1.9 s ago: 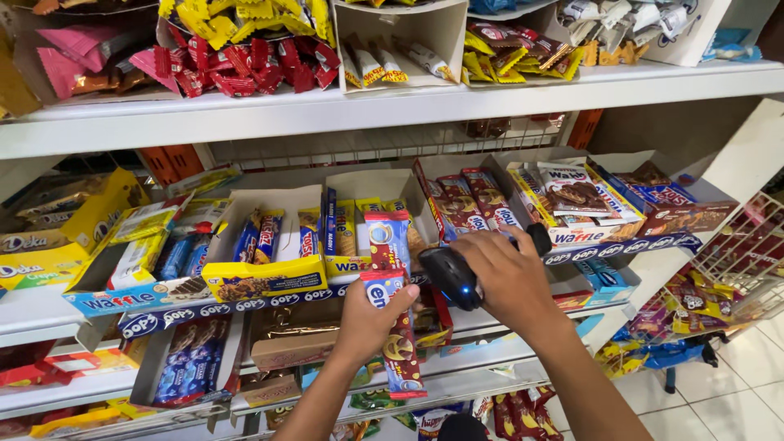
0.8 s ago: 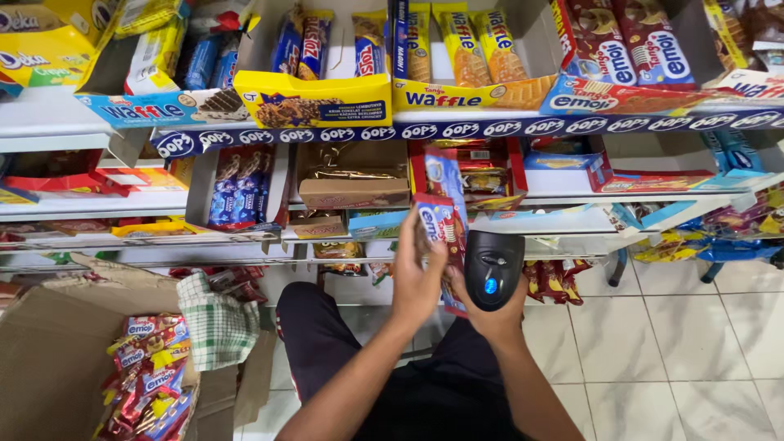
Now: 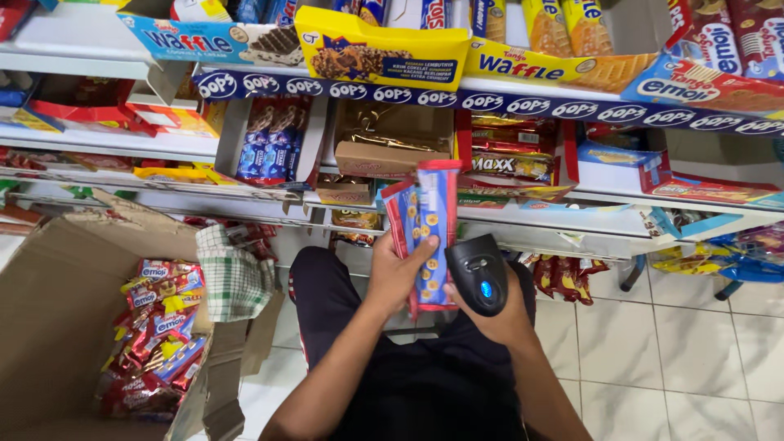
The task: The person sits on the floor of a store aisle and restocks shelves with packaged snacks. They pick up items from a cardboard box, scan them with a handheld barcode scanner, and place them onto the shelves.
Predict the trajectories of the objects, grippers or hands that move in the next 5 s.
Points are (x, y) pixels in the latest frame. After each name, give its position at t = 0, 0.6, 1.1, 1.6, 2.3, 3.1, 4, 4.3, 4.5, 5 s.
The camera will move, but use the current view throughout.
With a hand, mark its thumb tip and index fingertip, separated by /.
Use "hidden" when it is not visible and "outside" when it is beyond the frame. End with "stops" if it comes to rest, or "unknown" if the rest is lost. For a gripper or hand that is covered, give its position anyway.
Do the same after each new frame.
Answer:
black barcode scanner: (478, 274) (498, 273) (498, 272) (503, 250) (483, 251) (493, 251) (493, 261) (544, 256) (625, 256) outside
red and blue Emoji wafer pack: (398, 220) (409, 254) (411, 259) (410, 250) (416, 275) (376, 259) (380, 259) (430, 237) (497, 216) outside
red and blue Emoji wafer pack: (435, 235) (430, 266) (432, 269) (434, 266) (384, 235) (415, 276) (420, 233) (468, 217) (515, 190) (579, 143)
left hand: (434, 240)/(434, 233) (424, 276)/(423, 258) (429, 277)/(425, 265) (431, 276)/(429, 256) (405, 248)/(426, 247) (426, 263)/(426, 258) (430, 264)/(423, 266) (470, 259)/(467, 256) (509, 227)/(513, 221) (576, 148)/(556, 65)
right hand: (448, 290)/(461, 267) (484, 305)/(491, 277) (483, 304)/(490, 276) (476, 279)/(485, 260) (448, 268)/(456, 245) (457, 263)/(467, 247) (452, 274)/(461, 262) (497, 259)/(518, 244) (561, 253)/(595, 230) outside

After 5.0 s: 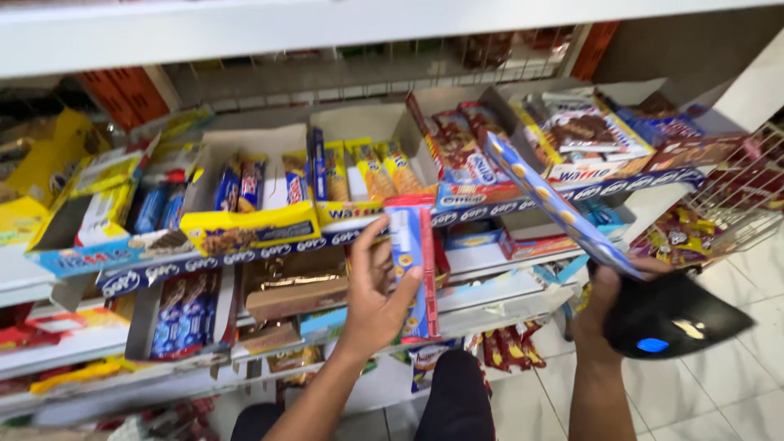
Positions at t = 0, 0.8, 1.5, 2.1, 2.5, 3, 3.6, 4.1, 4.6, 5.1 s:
black barcode scanner: (671, 318) (581, 207) (577, 198) (536, 178) (531, 177) (535, 234) outside outside outside (187, 439)
red and blue Emoji wafer pack: (561, 206) (500, 129) (500, 129) (500, 129) (500, 129) (500, 129) hidden hidden hidden hidden
red and blue Emoji wafer pack: (413, 269) (449, 233) (471, 131) (461, 127) (460, 125) (452, 136) hidden hidden hidden hidden
left hand: (418, 271)/(386, 220) (458, 273)/(435, 242) (507, 188)/(521, 153) (496, 193)/(481, 169) (496, 200)/(486, 175) (439, 245)/(444, 220) outside outside outside outside
right hand: (601, 268)/(633, 264) (533, 208)/(550, 187) (535, 196)/(557, 181) (517, 197)/(530, 167) (509, 196)/(519, 174) (484, 231)/(500, 209) outside outside outside outside

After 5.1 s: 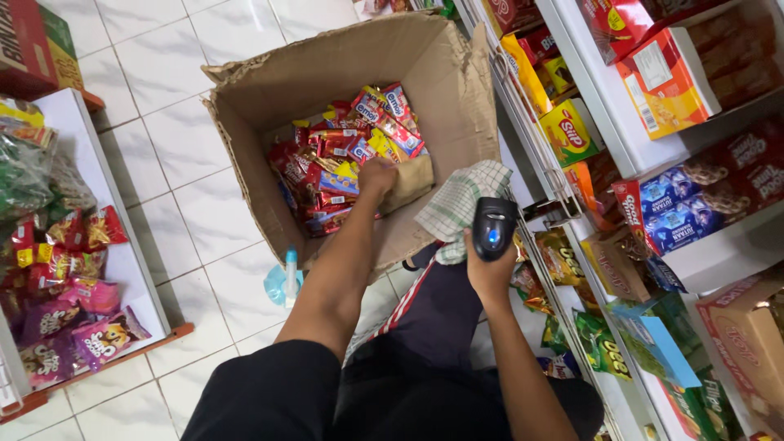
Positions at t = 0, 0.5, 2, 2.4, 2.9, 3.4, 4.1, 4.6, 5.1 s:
black barcode scanner: (494, 228) (584, 303) (491, 198) (445, 193) (461, 194) (527, 228) (569, 301) (548, 334) (571, 340)
red and blue Emoji wafer pack: hidden hidden hidden hidden hidden (438, 122) (521, 265) (515, 262) (507, 280)
red and blue Emoji wafer pack: hidden hidden hidden hidden hidden (446, 129) (537, 268) (503, 253) (527, 292)
green and white checkered cloth: (463, 205) (530, 241) (462, 159) (447, 168) (442, 173) (474, 192) (549, 242) (529, 276) (539, 275)
tan rag: (408, 180) (453, 147) hidden (475, 200) stops
left hand: (394, 171)/(392, 161) (425, 159)/(433, 145) (400, 139)/(393, 126) (378, 165)/(381, 155) (378, 175)/(377, 168) (421, 166)/(419, 122) (485, 314)/(515, 274) (494, 306)/(508, 264) (504, 293)/(513, 272)
right hand: (466, 232)/(481, 229) (536, 282)/(556, 280) (465, 209)/(493, 183) (437, 204)/(452, 186) (447, 205)/(463, 183) (487, 225)/(507, 218) (525, 280)/(550, 276) (513, 320)/(552, 304) (526, 326)/(555, 306)

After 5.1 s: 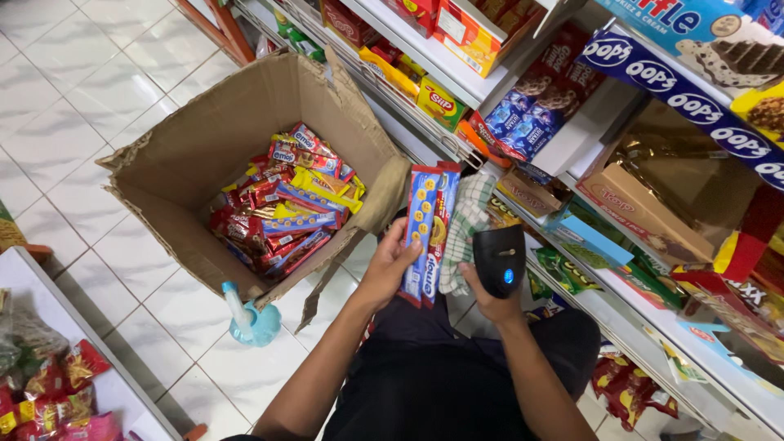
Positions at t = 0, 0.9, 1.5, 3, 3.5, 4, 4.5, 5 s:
black barcode scanner: (500, 261) (492, 268) (525, 267) (505, 265) (508, 270) (473, 196) (455, 216) (537, 273)
red and blue Emoji wafer pack: (420, 233) (431, 248) (431, 229) (404, 230) (424, 230) (284, 214) (350, 209) (466, 220)
red and blue Emoji wafer pack: (440, 235) (446, 253) (450, 253) (425, 249) (451, 251) (322, 229) (388, 229) (480, 265)
green and white checkered cloth: (466, 227) (469, 240) (487, 242) (464, 267) (469, 300) (403, 187) (382, 197) (382, 197)
left hand: (420, 243)/(424, 225) (438, 258)/(442, 238) (441, 252)/(445, 226) (420, 251)/(421, 227) (440, 251)/(442, 231) (312, 236)/(306, 211) (379, 233)/(370, 211) (482, 254)/(482, 227)
right hand: (460, 267)/(476, 240) (458, 273)/(473, 265) (483, 272)/(497, 247) (473, 282)/(484, 253) (475, 292)/(485, 254) (432, 225)/(437, 178) (423, 230)/(434, 211) (502, 285)/(518, 276)

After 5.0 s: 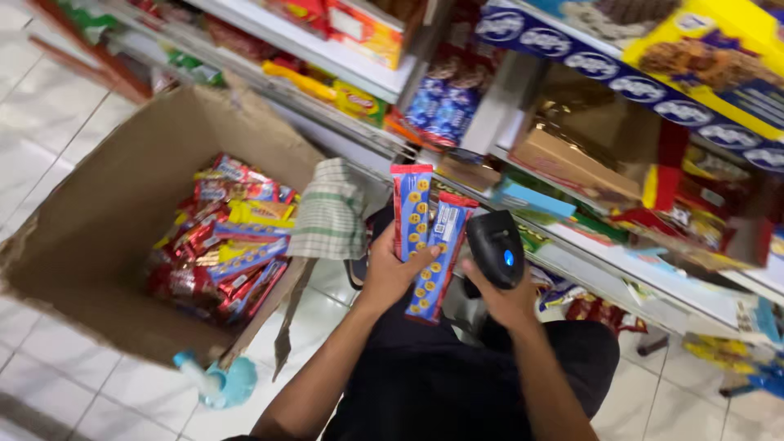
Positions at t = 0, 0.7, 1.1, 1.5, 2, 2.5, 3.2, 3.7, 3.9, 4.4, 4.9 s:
black barcode scanner: (496, 249) (540, 281) (563, 277) (577, 274) (590, 286) (576, 291) (590, 292) (694, 318) (734, 341) outside outside
red and blue Emoji wafer pack: (413, 218) (479, 237) (497, 255) (524, 268) (509, 247) (485, 245) (513, 248) (629, 270) (695, 277) outside outside
red and blue Emoji wafer pack: (439, 258) (472, 280) (514, 297) (546, 251) (504, 278) (499, 273) (517, 268) (596, 274) (662, 284) outside outside
left hand: (437, 248)/(431, 220) (470, 273)/(469, 238) (488, 267)/(490, 256) (508, 275)/(516, 272) (510, 262)/(506, 248) (502, 253)/(499, 248) (523, 266)/(519, 258) (589, 275)/(590, 274) (660, 284)/(655, 279) outside outside
right hand: (466, 269)/(479, 256) (521, 304)/(532, 275) (521, 284)/(536, 274) (535, 275)/(549, 260) (544, 287)/(560, 275) (543, 300)/(547, 291) (547, 290)/(564, 279) (640, 306)/(669, 292) (677, 315)/(708, 306) outside outside

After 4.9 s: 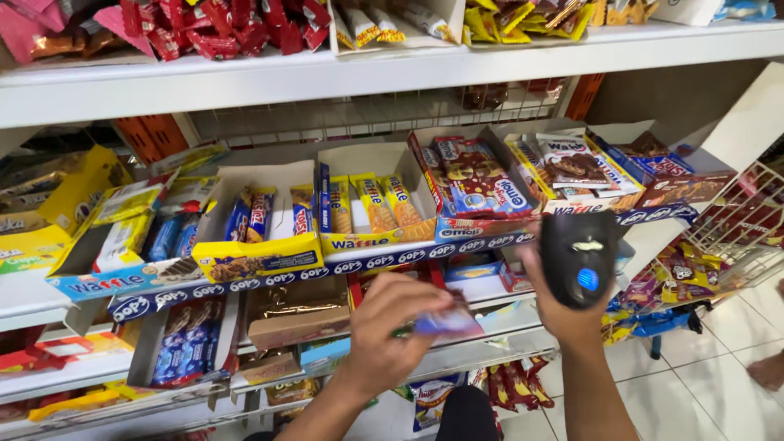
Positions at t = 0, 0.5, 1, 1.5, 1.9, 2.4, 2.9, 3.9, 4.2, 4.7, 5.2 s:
black barcode scanner: (578, 257) (593, 291) (541, 243) (524, 265) (332, 379) outside outside outside outside outside outside
red and blue Emoji wafer pack: (443, 318) (490, 257) (447, 196) (442, 188) hidden hidden hidden hidden hidden hidden hidden
left hand: (442, 322)/(444, 302) (464, 260)/(492, 244) (470, 256)/(467, 228) (444, 265)/(441, 230) (261, 430)/(250, 416) outside outside outside outside outside outside
right hand: (525, 254)/(540, 230) (540, 298)/(542, 268) (515, 251)/(534, 234) (478, 255)/(515, 240) (298, 401)/(299, 386) outside outside outside outside outside outside

